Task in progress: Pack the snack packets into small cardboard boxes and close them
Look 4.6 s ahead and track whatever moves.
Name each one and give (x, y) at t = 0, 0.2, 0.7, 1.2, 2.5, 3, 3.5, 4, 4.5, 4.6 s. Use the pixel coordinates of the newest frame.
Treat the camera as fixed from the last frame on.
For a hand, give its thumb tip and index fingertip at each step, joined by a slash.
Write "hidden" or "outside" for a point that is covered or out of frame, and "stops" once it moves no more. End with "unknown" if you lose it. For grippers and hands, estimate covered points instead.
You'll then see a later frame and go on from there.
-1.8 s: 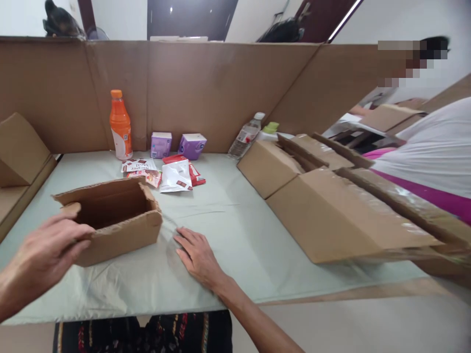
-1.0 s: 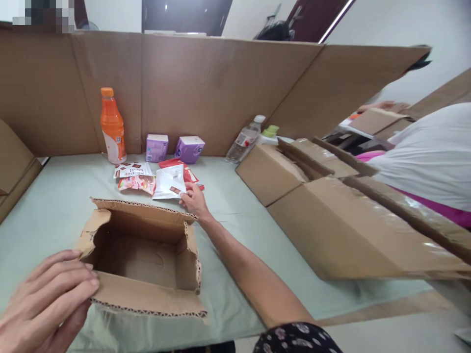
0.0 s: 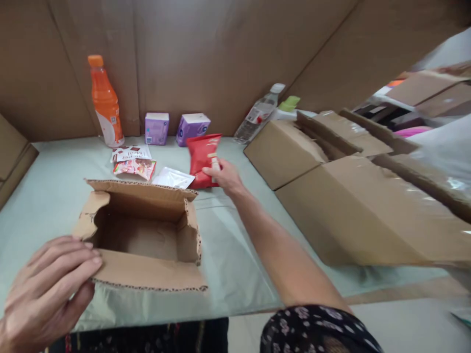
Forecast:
small cardboard box with clear tape: (144, 237) (146, 234) (146, 247) (143, 236) (148, 232) (143, 244) (137, 239) (138, 237) (139, 242) (141, 234)
red snack packet: (203, 161) (254, 145) (110, 222) hidden (98, 258) stops
white snack packet: (174, 178) (174, 178) (174, 178) (174, 178) (266, 178) (130, 257) (138, 237) (134, 226) (131, 238) (131, 238)
left hand: (84, 268)/(104, 264) (91, 268)/(108, 267) (93, 260)/(103, 255) (91, 264)/(105, 255) (94, 268)/(118, 245) (86, 270)/(107, 241) (90, 271)/(108, 256) (88, 271)/(108, 257) (82, 271)/(100, 259) (74, 268)/(79, 254)
right hand: (202, 166)/(208, 170) (241, 159)/(250, 160) (164, 236)/(169, 240) unknown

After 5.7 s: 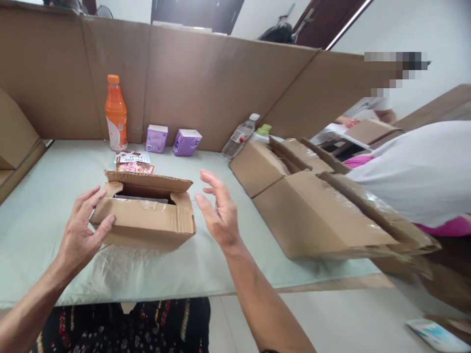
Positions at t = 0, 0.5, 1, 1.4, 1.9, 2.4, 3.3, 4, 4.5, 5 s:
small cardboard box with clear tape: (146, 212) (144, 216) (140, 213) (142, 215) (145, 217) (206, 207) (242, 163) (241, 171) stops
small plain cardboard box: (15, 132) (15, 132) (15, 132) (15, 132) (15, 132) (15, 132) (15, 132) (15, 132) (15, 132) outside
left hand: (109, 213)/(108, 192) (110, 214)/(112, 197) (109, 209)/(111, 197) (109, 210)/(112, 198) (112, 213)/(114, 198) (134, 226)/(136, 208) (142, 242)/(149, 231) (146, 258)/(152, 243) (37, 169)/(32, 156) (3, 134)/outside
right hand: (195, 196)/(196, 176) (173, 242)/(171, 204) (165, 241)/(158, 198) (166, 237)/(159, 200) (169, 239)/(162, 204) (226, 224)/(232, 198) (243, 163)/(257, 159) (150, 214)/(147, 204) (149, 221)/(144, 211) (148, 221)/(145, 211)

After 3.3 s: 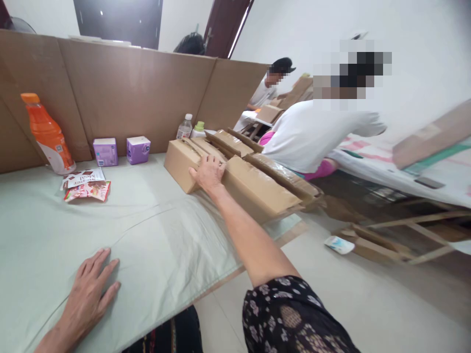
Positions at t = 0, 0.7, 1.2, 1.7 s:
left hand: (112, 279)/(119, 263) (120, 298)/(124, 276) outside outside
right hand: (190, 166)/(200, 160) (117, 241)/(113, 230) (117, 249)/(111, 239) (117, 249)/(111, 239)

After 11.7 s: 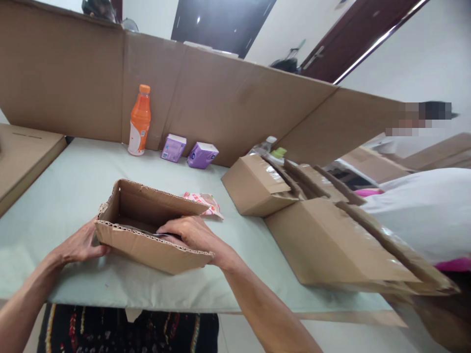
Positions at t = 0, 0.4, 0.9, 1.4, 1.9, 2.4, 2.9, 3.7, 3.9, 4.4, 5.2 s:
small plain cardboard box: (151, 227) (151, 227) (148, 225) (156, 223) (152, 223) (149, 223) (153, 228) (160, 232) (157, 232) (160, 232) (152, 220)
white and brown snack packet: (151, 233) (149, 231) (142, 231) (158, 233) (154, 237) stops
pink and red snack packet: (205, 204) (205, 204) (205, 204) (205, 204) (205, 204) (198, 200) (222, 206) (275, 165) (193, 199) (150, 227) (153, 221)
right hand: (161, 235)/(155, 242) (161, 234)/(155, 243) (162, 235)/(160, 245) (166, 239)/(160, 246) (222, 215)/(211, 216) (207, 217)/(202, 203) (237, 211)/(231, 210) (264, 186)/(261, 185) (203, 202)/(199, 204) (165, 219)/(154, 221) (206, 267)/(204, 236)

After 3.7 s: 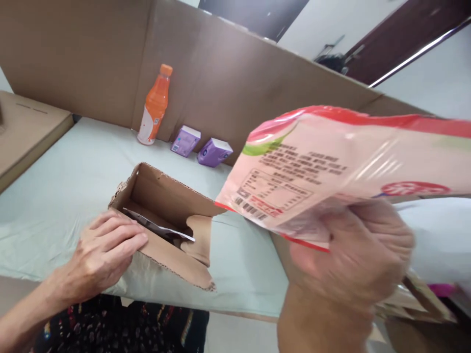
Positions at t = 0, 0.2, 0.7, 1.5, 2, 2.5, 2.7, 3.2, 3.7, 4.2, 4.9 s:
small plain cardboard box: (166, 226) (163, 225) (166, 225) (157, 212) (158, 215) (158, 209) (159, 210) (160, 214) (152, 209) (172, 211) (162, 209)
pink and red snack packet: (324, 172) (212, 198) (157, 219) (159, 214) (159, 214) hidden hidden hidden hidden hidden hidden
left hand: (132, 241)/(151, 242) (131, 241)/(149, 242) (128, 244)/(148, 247) (127, 214)/(114, 180) (129, 203)/(122, 175) (134, 197)/(127, 172) (134, 198)/(128, 168) (133, 199)/(137, 183) (127, 209)/(127, 189) (143, 222)/(143, 199) (139, 226)/(141, 201)
right hand: (302, 194)/(300, 192) (225, 202)/(220, 204) (175, 214)/(162, 214) (211, 266)/(213, 235) (205, 265)/(210, 228) (205, 241)/(228, 208) (206, 239)/(221, 208) (200, 234)/(191, 211) (185, 236)/(192, 208) (212, 226)/(207, 202) (205, 217)/(202, 196)

